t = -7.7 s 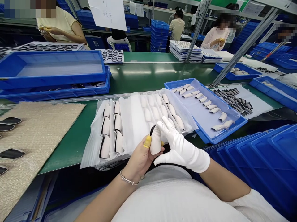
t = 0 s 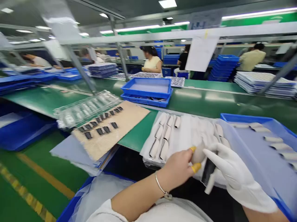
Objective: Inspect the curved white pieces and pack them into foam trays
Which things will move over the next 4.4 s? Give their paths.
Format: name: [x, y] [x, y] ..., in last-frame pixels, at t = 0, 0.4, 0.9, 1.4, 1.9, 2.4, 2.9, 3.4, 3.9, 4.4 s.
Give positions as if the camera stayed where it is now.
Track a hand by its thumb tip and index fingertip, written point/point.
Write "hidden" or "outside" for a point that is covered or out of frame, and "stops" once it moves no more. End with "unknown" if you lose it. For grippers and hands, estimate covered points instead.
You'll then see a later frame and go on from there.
curved white piece with black edge: [204, 164] [200, 159] [202, 167] [200, 158] [201, 161] [199, 157] [202, 163] [202, 166] [203, 165] [200, 163]
left hand: [200, 167]/[197, 155] [198, 159]/[202, 161] [204, 168]/[206, 171] [205, 167]/[201, 169] [197, 156]/[203, 167] [193, 155]/[201, 160] [201, 162]/[201, 165] [203, 164]/[196, 163] [203, 162]/[198, 161] [194, 157]/[204, 168]

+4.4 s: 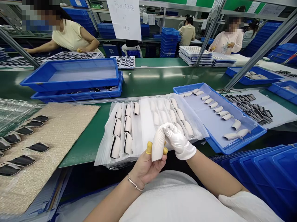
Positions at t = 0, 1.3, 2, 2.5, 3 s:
curved white piece with black edge: [158, 144] [152, 143] [127, 117] [130, 120] [132, 123]
left hand: [151, 141]/[164, 146] [147, 138]/[160, 142] [147, 147]/[148, 141] [149, 151]/[152, 144] [150, 151]/[153, 145]
right hand: [163, 128]/[161, 130] [160, 130]/[157, 126] [133, 108]/[140, 111] unknown

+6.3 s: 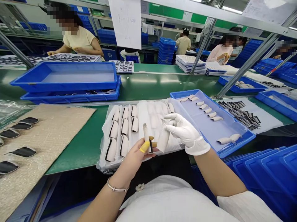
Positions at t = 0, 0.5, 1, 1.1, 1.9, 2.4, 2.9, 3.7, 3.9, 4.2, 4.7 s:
curved white piece with black edge: [157, 138] [157, 143] [157, 146] [156, 147] [153, 150] [151, 148] [152, 146] [149, 145] [151, 146] [150, 146] [132, 148]
left hand: [149, 139]/[153, 139] [155, 143]/[162, 147] [158, 146]/[162, 149] [158, 147]/[161, 151] [147, 146]/[161, 148] [150, 142]/[155, 150] [153, 141]/[154, 141] [145, 143]/[156, 146] [147, 144]/[155, 144] [152, 147]/[149, 145] [137, 148]/[135, 146]
right hand: [164, 126]/[164, 120] [158, 132]/[159, 132] [158, 134]/[158, 133] [156, 134]/[158, 134] [158, 132]/[156, 137] [152, 156]/[147, 133] [150, 161]/[145, 139] [149, 168]/[148, 139] [151, 148]/[151, 127] [150, 135]/[153, 136] [130, 137]/[136, 141]

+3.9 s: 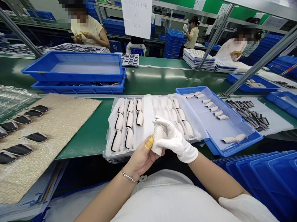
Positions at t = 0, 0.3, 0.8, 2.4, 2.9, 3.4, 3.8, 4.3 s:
curved white piece with black edge: [158, 139] [158, 139] [144, 139] hidden [142, 136] [140, 131] stops
thin white foam sheet: [153, 112] [153, 112] [153, 112] [153, 112] [153, 112] [154, 124] [147, 121] [148, 119]
left hand: [153, 137]/[160, 138] [157, 140]/[154, 138] [143, 140]/[140, 138] [152, 162]/[153, 159] [148, 156]/[150, 156] [161, 148]/[153, 142] [135, 134]/[138, 132] [156, 146]/[156, 135]
right hand: [156, 141]/[157, 120] [156, 128]/[158, 130] [136, 129]/[141, 133] unknown

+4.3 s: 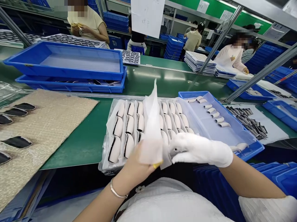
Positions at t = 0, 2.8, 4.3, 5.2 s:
curved white piece with black edge: [224, 125] [214, 118] [168, 150] [161, 150]
thin white foam sheet: [153, 126] [159, 122] stops
right hand: [175, 159]/[173, 156] [218, 112]/[215, 115] [170, 152]/[168, 137] [162, 181]/[163, 143]

